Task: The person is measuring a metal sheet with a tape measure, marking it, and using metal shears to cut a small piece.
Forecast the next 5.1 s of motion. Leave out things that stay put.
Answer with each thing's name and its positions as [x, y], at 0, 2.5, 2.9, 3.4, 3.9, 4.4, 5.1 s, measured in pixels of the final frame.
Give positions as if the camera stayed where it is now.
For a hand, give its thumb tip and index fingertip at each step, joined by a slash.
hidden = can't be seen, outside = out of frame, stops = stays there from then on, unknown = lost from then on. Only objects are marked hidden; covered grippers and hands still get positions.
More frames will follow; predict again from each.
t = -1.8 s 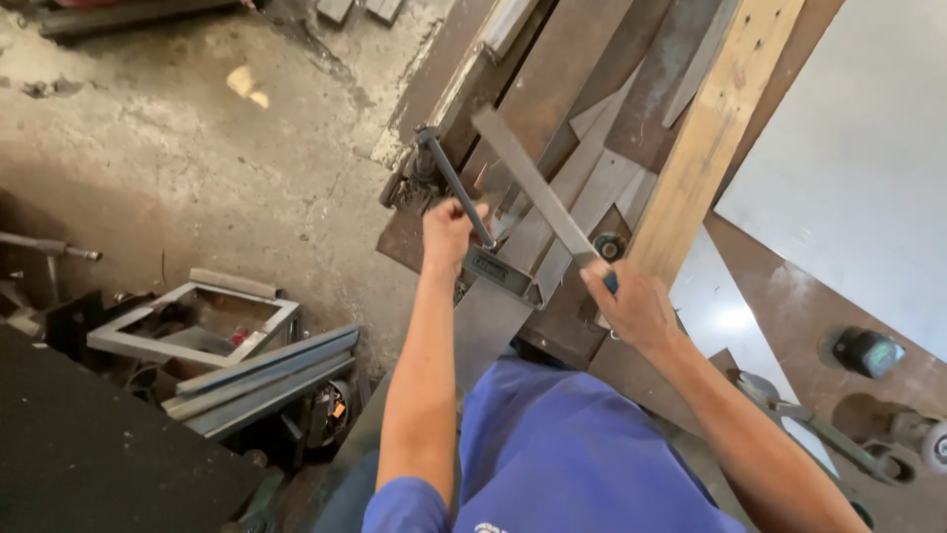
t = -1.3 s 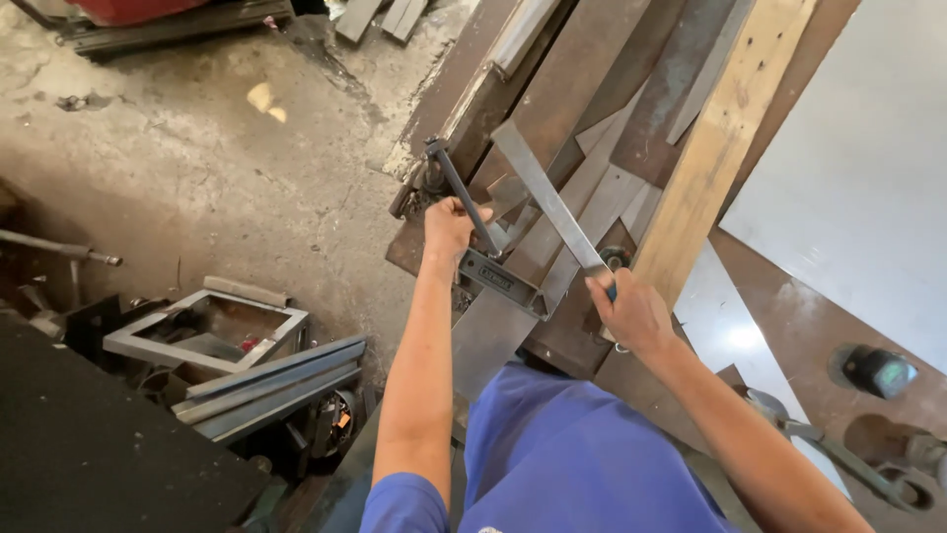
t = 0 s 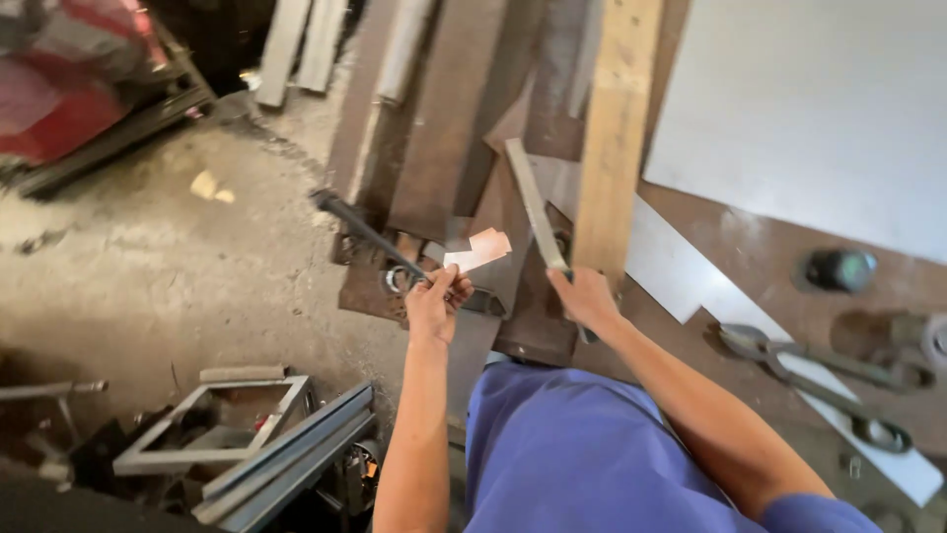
flat metal file with blue handle: [542, 225] [888, 362] [888, 362] hidden hidden hidden hidden
small notched metal piece: [478, 250] hidden outside outside outside outside outside
black and green tape measure: [839, 269] [852, 271] [837, 268] [839, 291] stops
left hand: [450, 268]/[450, 272] [816, 292]/[853, 250] [814, 294]/[833, 244] [937, 405]/[940, 390] outside outside outside
right hand: [550, 272]/[565, 295] outside outside outside outside outside outside

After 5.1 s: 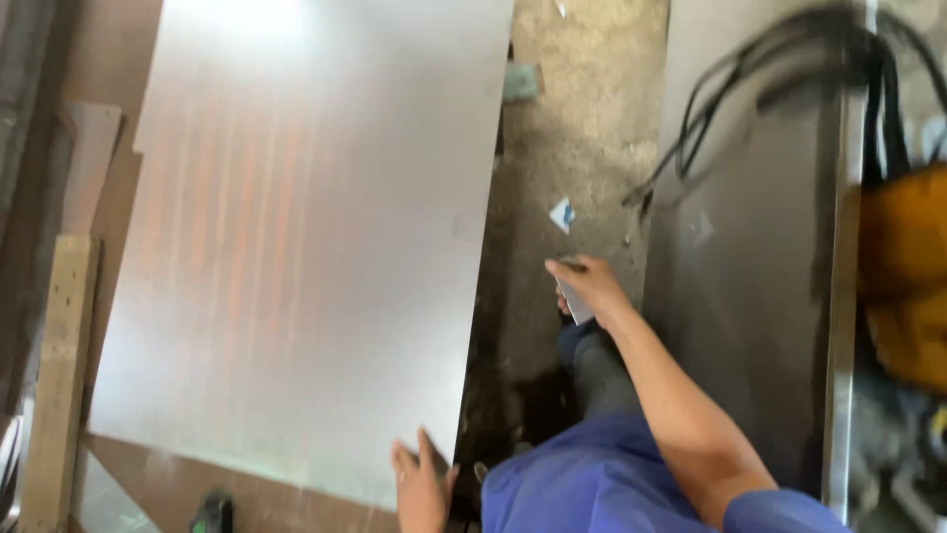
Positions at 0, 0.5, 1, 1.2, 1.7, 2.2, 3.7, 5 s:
small notched metal piece: [574, 293] [605, 125] outside outside outside outside outside outside
left hand: [455, 469]/[417, 425] [450, 390]/[407, 392] [436, 154]/[395, 180] [455, 83]/[412, 107] outside/[467, 35] outside outside unknown
right hand: [551, 263]/[558, 270] [590, 92]/[593, 107] outside outside outside outside outside outside

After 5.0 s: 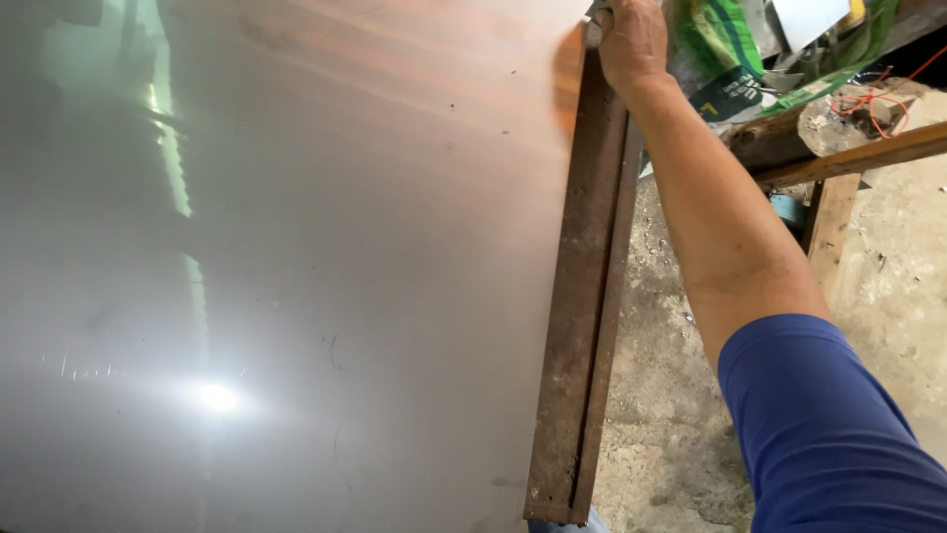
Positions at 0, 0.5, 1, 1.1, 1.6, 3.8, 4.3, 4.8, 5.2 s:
small notched metal piece: [595, 18] [580, 128] [563, 245] [557, 301] hidden [587, 156] outside outside outside

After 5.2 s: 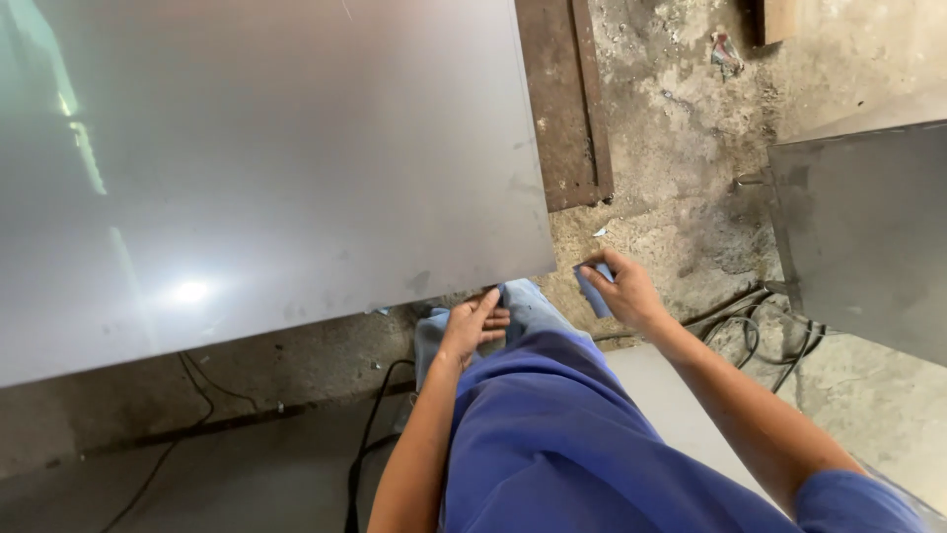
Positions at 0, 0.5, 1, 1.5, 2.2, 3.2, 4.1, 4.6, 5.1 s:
small notched metal piece: [595, 287] [567, 252] [555, 242] [553, 228] [565, 269] [288, 284] [148, 325] [167, 321] [371, 366]
black and green tape measure: hidden hidden hidden hidden hidden outside outside [49, 335] [276, 442]
left hand: [494, 291]/[503, 298] [484, 318]/[485, 314] [510, 260]/[527, 264] [515, 262]/[535, 271] [516, 265]/[533, 277] [8, 317]/[25, 318] unknown
right hand: [585, 272]/[587, 268] [566, 254]/[567, 247] [563, 248]/[555, 240] [571, 237]/[556, 227] [571, 274]/[565, 267] [280, 296]/[276, 281] [126, 325]/[143, 326] [126, 322]/[152, 309] [349, 363]/[347, 360]

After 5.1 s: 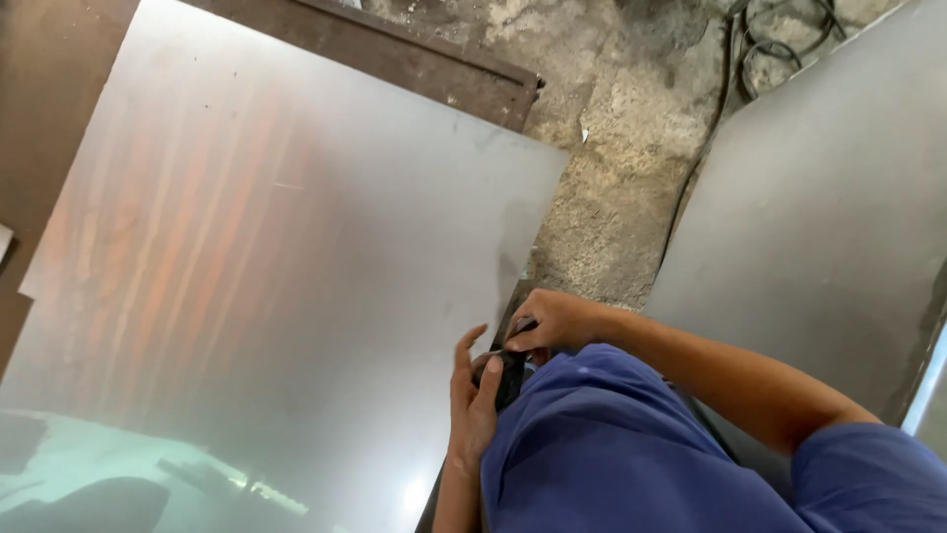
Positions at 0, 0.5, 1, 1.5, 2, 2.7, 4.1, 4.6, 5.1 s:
small notched metal piece: [524, 326] [587, 99] [571, 96] [572, 94] [570, 94] [569, 95] [568, 99] [566, 99] [589, 114]
black and green tape measure: [500, 376] [490, 180] [499, 160] stops
left hand: [492, 349]/[481, 327] [504, 193]/[491, 202] [517, 155]/[495, 184] [519, 151]/[497, 183] [520, 148]/[497, 181] [522, 146]/[498, 180] [523, 148]/[498, 182] [522, 149]/[497, 181] [515, 152]/[502, 188]
right hand: [508, 338]/[507, 342] [563, 112]/[556, 103] [548, 92]/[542, 86] [545, 90]/[540, 83] [544, 93]/[538, 84] [544, 91]/[538, 82] [543, 95]/[537, 86] [542, 96]/[536, 87] [566, 93]/[565, 90]

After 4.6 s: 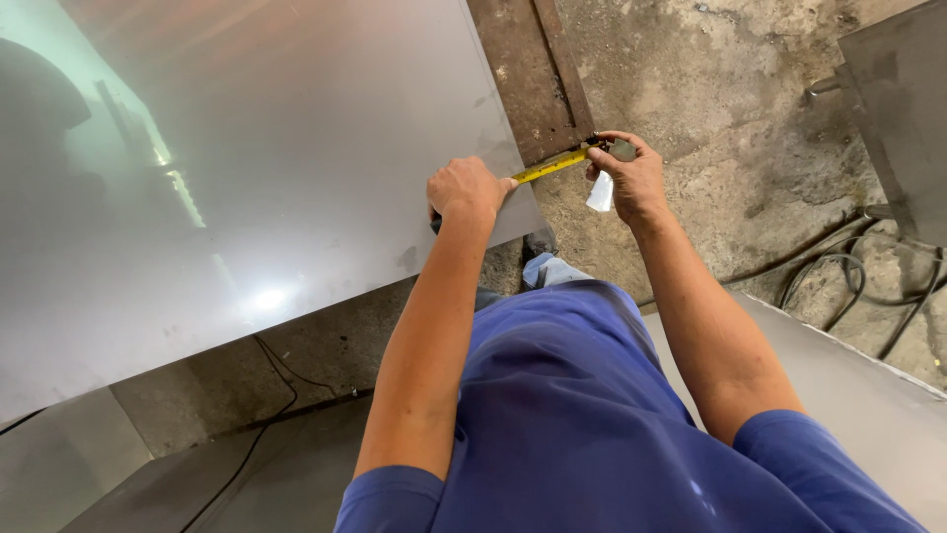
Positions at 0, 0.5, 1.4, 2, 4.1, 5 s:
small notched metal piece: [608, 175] [617, 203] [513, 330] [443, 333] [578, 225] [576, 225]
black and green tape measure: [453, 207] [451, 208] [288, 373] [205, 401] [105, 270] [104, 268]
left hand: [517, 185]/[475, 187] [509, 182]/[474, 196] [271, 330]/[300, 335] [190, 365]/[218, 360] [140, 273]/[76, 225] [143, 271]/[71, 222]
right hand: [592, 151]/[598, 135] [618, 166]/[623, 161] [485, 302]/[493, 308] [420, 321]/[434, 318] [575, 225]/[579, 225] [575, 227]/[577, 226]

